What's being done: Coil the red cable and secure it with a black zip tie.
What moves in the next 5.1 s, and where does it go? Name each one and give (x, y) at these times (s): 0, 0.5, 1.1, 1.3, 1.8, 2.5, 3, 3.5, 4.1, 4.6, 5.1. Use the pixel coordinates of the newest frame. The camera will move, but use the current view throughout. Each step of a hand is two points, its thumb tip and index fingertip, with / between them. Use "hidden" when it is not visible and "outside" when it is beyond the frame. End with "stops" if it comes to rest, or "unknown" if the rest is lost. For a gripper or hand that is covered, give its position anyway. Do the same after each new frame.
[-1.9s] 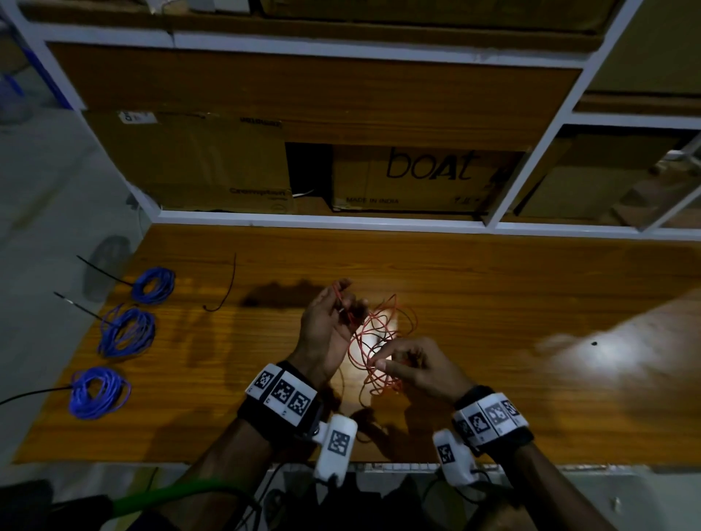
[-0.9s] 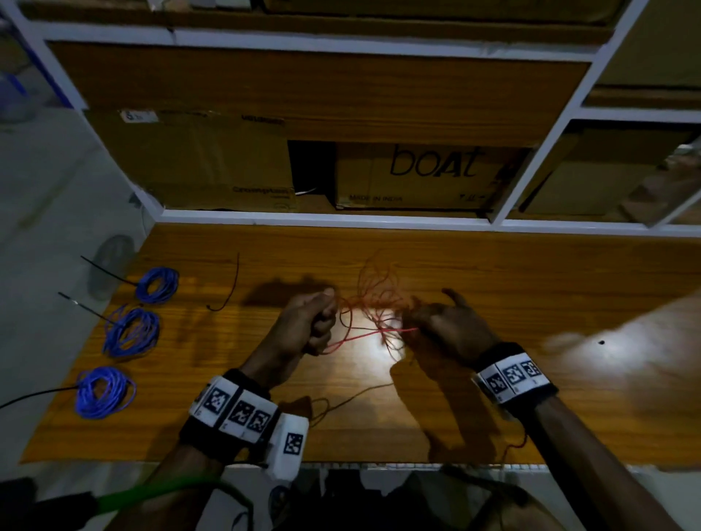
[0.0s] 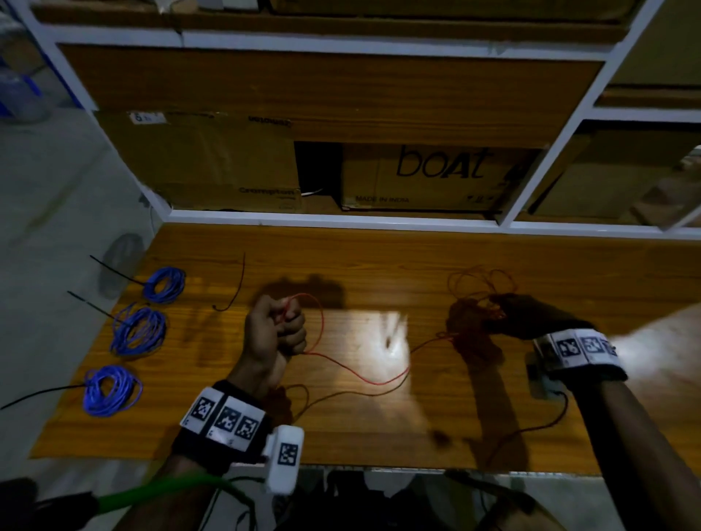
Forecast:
thin red cable: (394, 345) (442, 321) (445, 320) (445, 318) (448, 311) (432, 337) (405, 328) (396, 347) (393, 350) (394, 336) (411, 341)
left hand: (286, 302)/(288, 318) (353, 310)/(367, 330) (366, 316)/(356, 297) (369, 315)/(362, 297) (362, 306)/(366, 321) (322, 286)/(325, 302) (364, 347)/(369, 358) (342, 313)/(362, 315) (315, 303)/(328, 315) (282, 285)/(291, 298) (290, 289)/(299, 302)
right hand: (483, 319)/(488, 304) (364, 311)/(349, 296) (371, 315)/(362, 308) (372, 315)/(364, 312) (381, 297)/(374, 297) (408, 368)/(419, 386) (425, 296)/(421, 310) (386, 351)/(366, 345) (389, 366)/(397, 385) (478, 332)/(469, 320) (510, 295)/(512, 278)

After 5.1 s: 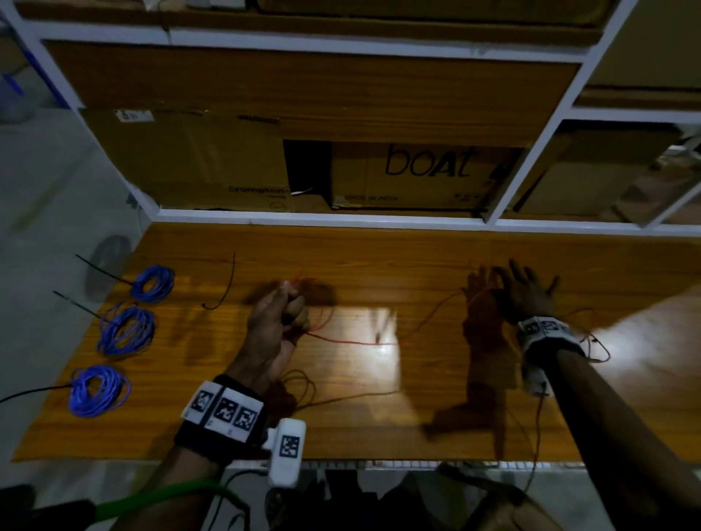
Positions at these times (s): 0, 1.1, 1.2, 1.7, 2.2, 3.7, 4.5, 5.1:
thin red cable: (400, 335) (453, 326) (452, 324) (396, 344) (383, 332) (363, 324) (348, 329) (353, 310)
left hand: (279, 285)/(289, 297) (340, 352)/(334, 373) (337, 345)/(333, 367) (316, 308)/(339, 316) (315, 297)/(327, 309) (265, 307)/(272, 328) (245, 273)/(257, 291) (311, 313)/(329, 330)
right hand: (495, 289)/(497, 273) (416, 330)/(413, 340) (410, 319)/(406, 331) (361, 355)/(351, 356) (350, 358)/(352, 383) (485, 295)/(476, 290) (388, 348)/(410, 366) (377, 297)/(362, 305)

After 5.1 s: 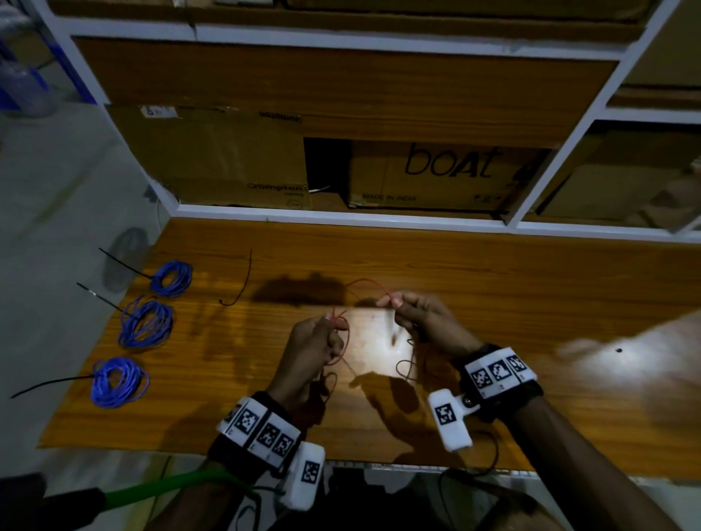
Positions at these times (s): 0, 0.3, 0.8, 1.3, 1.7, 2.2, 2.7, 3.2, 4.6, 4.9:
thin red cable: (372, 312) (379, 328) (389, 333) (356, 334) (395, 323) (387, 323) (389, 320) (390, 309) (387, 328) (385, 331)
left hand: (329, 314)/(347, 332) (328, 319)/(348, 326) (321, 302)/(340, 301) (293, 293)/(310, 298) (313, 292)/(330, 300) (285, 285)/(303, 289) (286, 282)/(305, 286) (267, 279)/(283, 282) (391, 310)/(391, 316) (389, 311)/(388, 315)
right hand: (398, 300)/(381, 307) (377, 335)/(362, 344) (363, 376)/(353, 385) (400, 365)/(424, 388) (465, 316)/(449, 299) (443, 324)/(456, 308) (452, 320)/(458, 323) (478, 304)/(474, 296) (400, 326)/(401, 325) (408, 307)/(415, 304)

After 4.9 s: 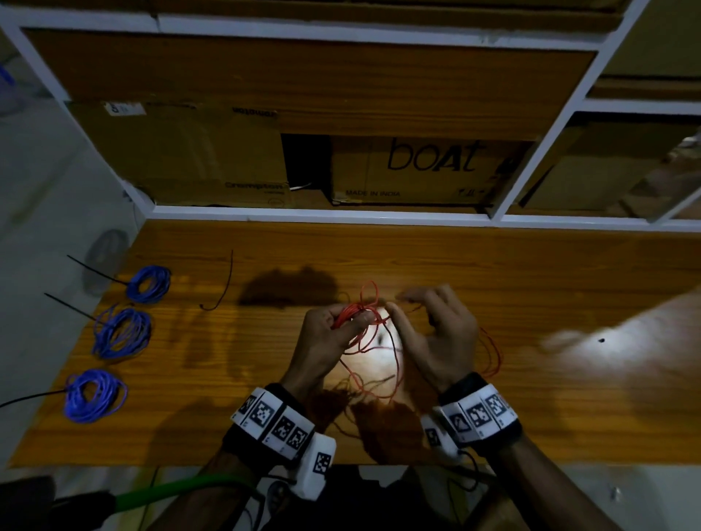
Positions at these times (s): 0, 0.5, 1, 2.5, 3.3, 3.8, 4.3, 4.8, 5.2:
thin red cable: (368, 334) (362, 334) (364, 335) (353, 333) (361, 346) (351, 331) (346, 330) (369, 325) (370, 313)
left hand: (372, 312)/(371, 317) (362, 316)/(359, 316) (364, 316)/(359, 336) (297, 290)/(298, 303) (321, 302)/(317, 307) (317, 304)/(320, 304) (268, 281)/(252, 298) (254, 280)/(234, 296) (247, 285)/(229, 301)
right hand: (390, 308)/(398, 305) (380, 315)/(385, 324) (379, 319)/(382, 326) (513, 260)/(463, 310) (442, 302)/(430, 304) (357, 359)/(362, 330) (397, 338)/(395, 316) (487, 288)/(491, 253) (487, 260)/(485, 266)

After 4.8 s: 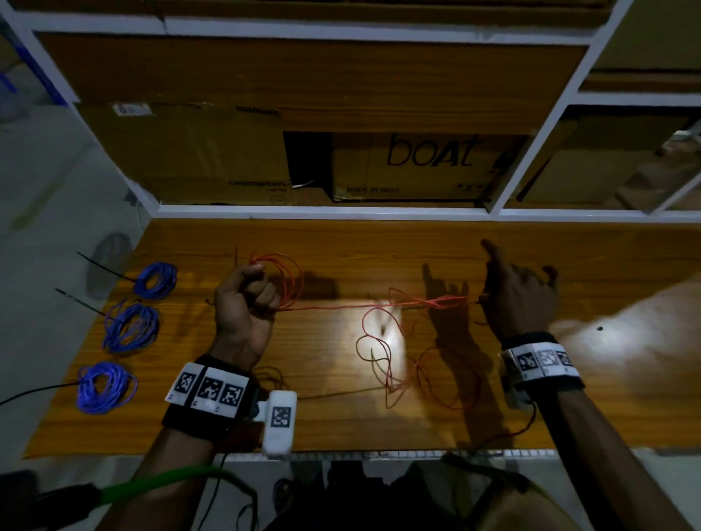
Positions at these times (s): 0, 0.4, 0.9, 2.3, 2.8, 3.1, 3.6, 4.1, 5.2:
thin red cable: (372, 312) (373, 301) (384, 305) (357, 333) (332, 311) (355, 324) (371, 320) (352, 306) (385, 305)
left hand: (261, 269)/(242, 284) (254, 275)/(237, 290) (248, 277)/(232, 291) (296, 287)/(306, 290) (272, 259)/(289, 262) (306, 282)/(324, 293) (350, 297)/(377, 311) (317, 264)/(343, 260) (362, 297)/(380, 315)
right hand: (486, 276)/(489, 241) (486, 248)/(484, 255) (507, 275)/(539, 271) (451, 283)/(442, 255) (381, 343)/(396, 367) (435, 313)/(437, 318) (405, 270)/(394, 285) (377, 330)/(367, 339) (442, 243)/(419, 235)

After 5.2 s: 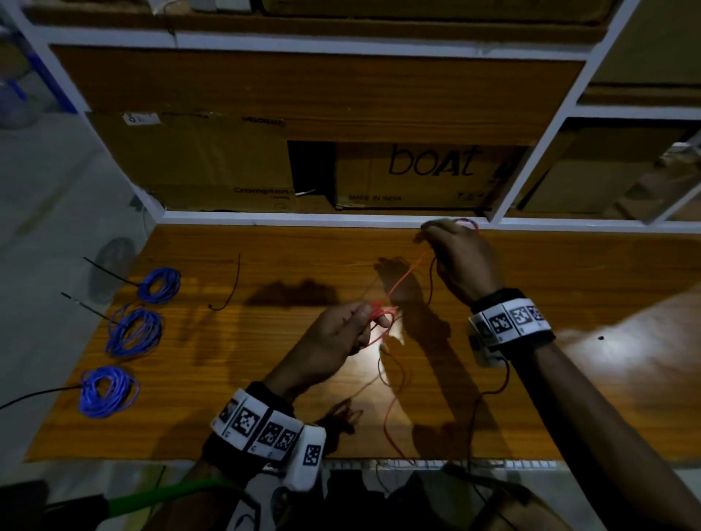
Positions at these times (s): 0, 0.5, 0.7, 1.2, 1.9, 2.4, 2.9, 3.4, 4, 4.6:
thin red cable: (386, 312) (356, 306) (353, 299) (355, 290) (355, 288) (362, 292) (345, 288) (349, 299) (339, 294) (322, 303)
left hand: (363, 304)/(381, 322) (332, 278)/(351, 284) (345, 276)/(361, 275) (332, 268)/(341, 267) (327, 265)/(334, 264) (342, 268)/(351, 270) (312, 267)/(320, 267) (327, 263)/(334, 262) (316, 260)/(325, 265) (280, 271)/(291, 275)
right hand: (442, 252)/(419, 243) (388, 288)/(381, 276) (370, 305)/(357, 293) (391, 299)/(398, 288) (406, 297)/(389, 302) (382, 294)/(371, 288) (488, 267)/(488, 268) (425, 263)/(421, 252) (348, 321)/(352, 324) (534, 274)/(525, 266)

